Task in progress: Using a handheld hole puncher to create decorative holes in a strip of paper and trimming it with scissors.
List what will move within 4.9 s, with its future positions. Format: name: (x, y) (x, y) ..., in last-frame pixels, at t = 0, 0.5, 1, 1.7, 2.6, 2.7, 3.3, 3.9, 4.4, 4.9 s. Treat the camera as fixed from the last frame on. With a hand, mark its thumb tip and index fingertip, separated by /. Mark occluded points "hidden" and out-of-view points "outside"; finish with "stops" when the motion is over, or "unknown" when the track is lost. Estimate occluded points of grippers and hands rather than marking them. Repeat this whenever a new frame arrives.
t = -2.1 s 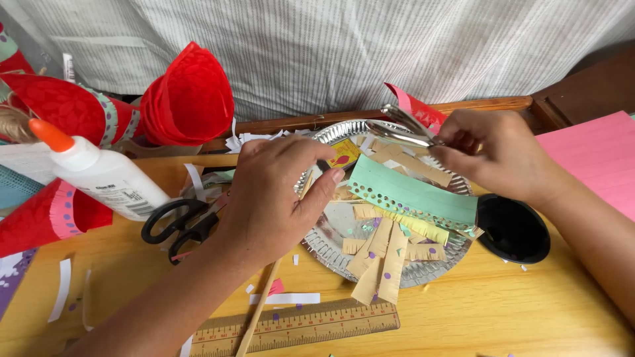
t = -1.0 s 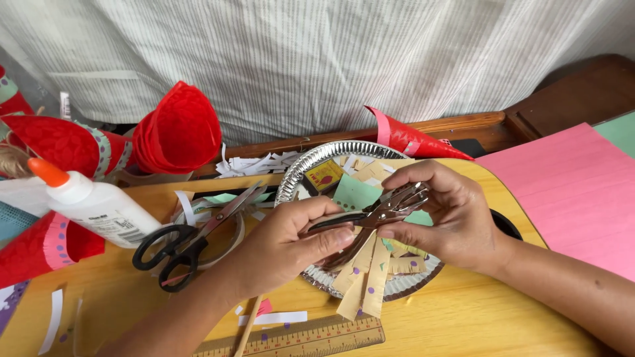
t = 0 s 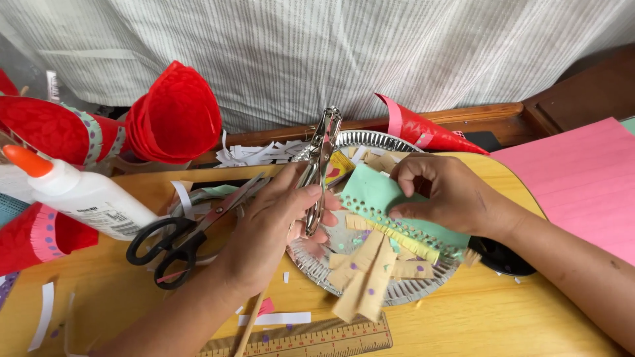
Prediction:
metal hole puncher: (319, 167) (309, 165) (313, 175) (286, 165) (353, 213) (356, 213) (358, 216) stops
mint green punched paper strip: (399, 210) (412, 213) (426, 271) (433, 188) (497, 152) (498, 152) (493, 156) stops
silver foil plate with paper scraps: (372, 218) (372, 218) (372, 218) (372, 218) (372, 218) (372, 218) (372, 218) (372, 218) (372, 218) (388, 236)
left hand: (314, 188)/(333, 177) (322, 204)/(324, 193) (347, 218)/(332, 218) (328, 199)/(314, 199) (341, 252)/(352, 254) (342, 254)/(352, 257) (346, 248)/(335, 264) (358, 242)/(352, 255) (361, 241)/(354, 253) (358, 244)/(359, 244)
right hand: (391, 218)/(415, 197) (409, 200)/(399, 184) (409, 246)/(394, 252) (401, 255)/(381, 241) (435, 182)/(418, 175) (435, 187)/(417, 168) (429, 188)/(417, 175) (431, 189)/(417, 173) stops

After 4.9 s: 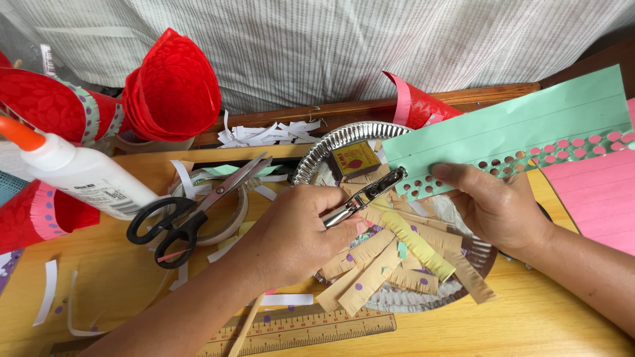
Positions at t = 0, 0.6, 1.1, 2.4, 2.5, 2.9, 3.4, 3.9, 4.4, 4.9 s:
metal hole puncher: (363, 198) (371, 208) (371, 210) (371, 216) (372, 213) (361, 200) (360, 201) (358, 200) (356, 201) (356, 205)
mint green punched paper strip: (510, 134) (517, 144) (520, 141) (515, 139) (515, 138) (513, 148) (517, 158) (518, 157) (513, 154) (508, 153)
left hand: (362, 224)/(363, 224) (365, 230)/(343, 235) (370, 233)/(332, 236) (372, 235)/(340, 238) (370, 233)/(336, 239) (360, 223)/(365, 219) (358, 224)/(347, 241) (344, 229)/(340, 208) (345, 229)/(364, 225) (343, 230)/(346, 242)
right hand: (435, 168)/(428, 147) (400, 192)/(393, 214) (401, 188)/(396, 209) (414, 213)/(394, 199) (405, 196)/(398, 218) (433, 199)/(420, 179) (418, 182)/(396, 192) (417, 186)/(392, 175) (414, 189)/(393, 173) (403, 194)/(389, 174)

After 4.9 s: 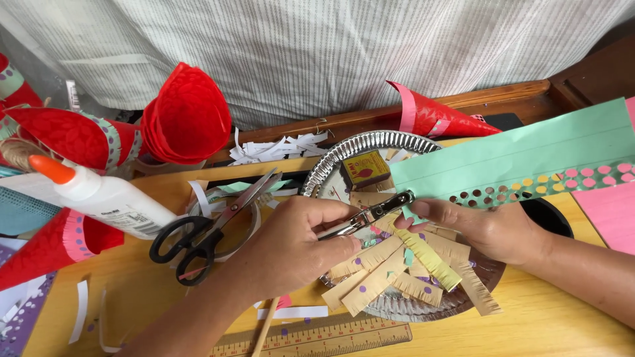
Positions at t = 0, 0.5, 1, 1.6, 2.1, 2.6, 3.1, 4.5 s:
metal hole puncher: (367, 216) (369, 216) (370, 216) (369, 210) (370, 212) (373, 215) (373, 216) (377, 228)
mint green punched paper strip: (516, 159) (517, 159) (522, 153) (508, 131) (500, 137) (499, 140) (500, 141) (525, 142)
left hand: (355, 241)/(359, 253) (362, 237)/(345, 253) (362, 240)/(337, 254) (360, 236)/(345, 252) (360, 236)/(334, 251) (363, 238)/(335, 251) (370, 237)/(332, 250) (381, 246)/(348, 245)
right hand: (413, 203)/(398, 183) (417, 205)/(403, 189) (425, 205)/(402, 210) (430, 194)/(416, 202) (425, 207)/(405, 200) (421, 205)/(403, 199) (419, 207)/(402, 198) (399, 203)/(421, 240)

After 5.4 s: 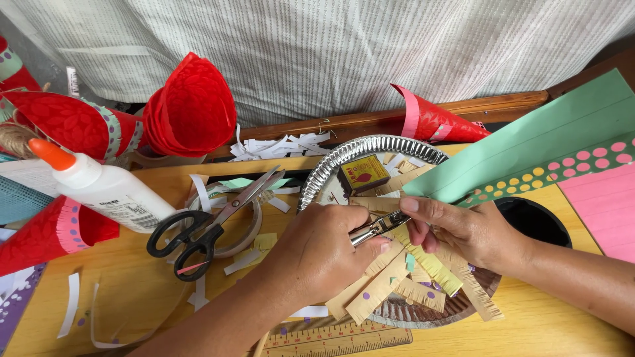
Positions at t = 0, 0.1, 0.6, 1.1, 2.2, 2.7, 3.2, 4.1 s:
metal hole puncher: (381, 225) (381, 225) (377, 219) (375, 214) (373, 212) (361, 206) (368, 215) (374, 217)
mint green punched paper strip: (528, 145) (528, 145) (507, 140) (515, 147) (536, 144) (523, 152) (529, 157) (519, 151)
left hand: (385, 244)/(348, 248) (385, 244)/(349, 249) (383, 241)/(353, 247) (369, 237)/(352, 253) (365, 236)/(347, 253) (351, 233)/(354, 261) (351, 244)/(349, 266) (362, 243)/(347, 259)
right hand: (410, 207)/(421, 238) (406, 202)/(421, 238) (419, 199)/(399, 224) (438, 189)/(419, 206) (451, 173)/(447, 159) (449, 176)/(421, 174) (441, 200)/(441, 184) (435, 188)/(430, 188)

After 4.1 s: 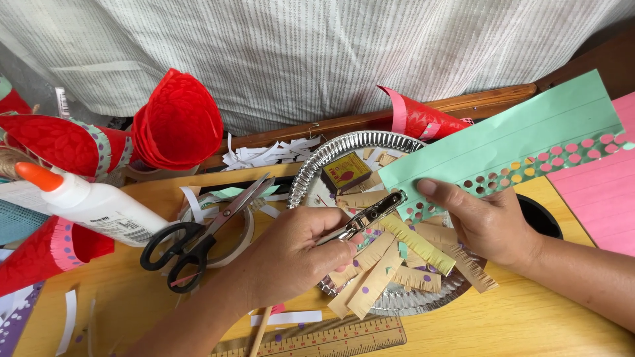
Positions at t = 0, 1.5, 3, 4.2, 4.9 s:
metal hole puncher: (363, 218) (372, 222) (373, 234) (374, 230) (373, 221)
mint green punched paper strip: (503, 146) (497, 149) (512, 164) (510, 178) (490, 147)
left hand: (353, 245)/(339, 261) (373, 246)/(348, 253) (379, 250)/(351, 253) (379, 248)/(348, 251) (368, 245)/(338, 258)
right hand: (424, 186)/(418, 187) (420, 190)/(418, 190) (392, 196)/(427, 244) (391, 196)/(427, 239) (421, 178)/(411, 211)

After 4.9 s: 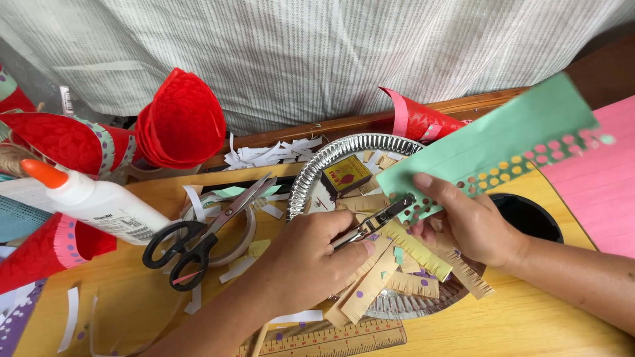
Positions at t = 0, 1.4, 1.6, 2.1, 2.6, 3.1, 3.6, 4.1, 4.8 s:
mint green punched paper strip: (491, 149) (501, 153) (498, 150) (501, 156) stops
left hand: (369, 245)/(339, 259) (358, 241)/(330, 256) (360, 242)/(328, 257) (363, 247)/(338, 258) (367, 246)/(344, 257) (370, 247)/(343, 257) (373, 247)/(354, 253) (373, 245)/(357, 252) (373, 247)/(347, 256)
right hand: (422, 179)/(411, 212) (413, 222)/(413, 192) (413, 224)/(413, 191) (414, 225)/(414, 192) (416, 224)/(417, 186) (402, 200)/(398, 223) (409, 232)/(398, 200) stops

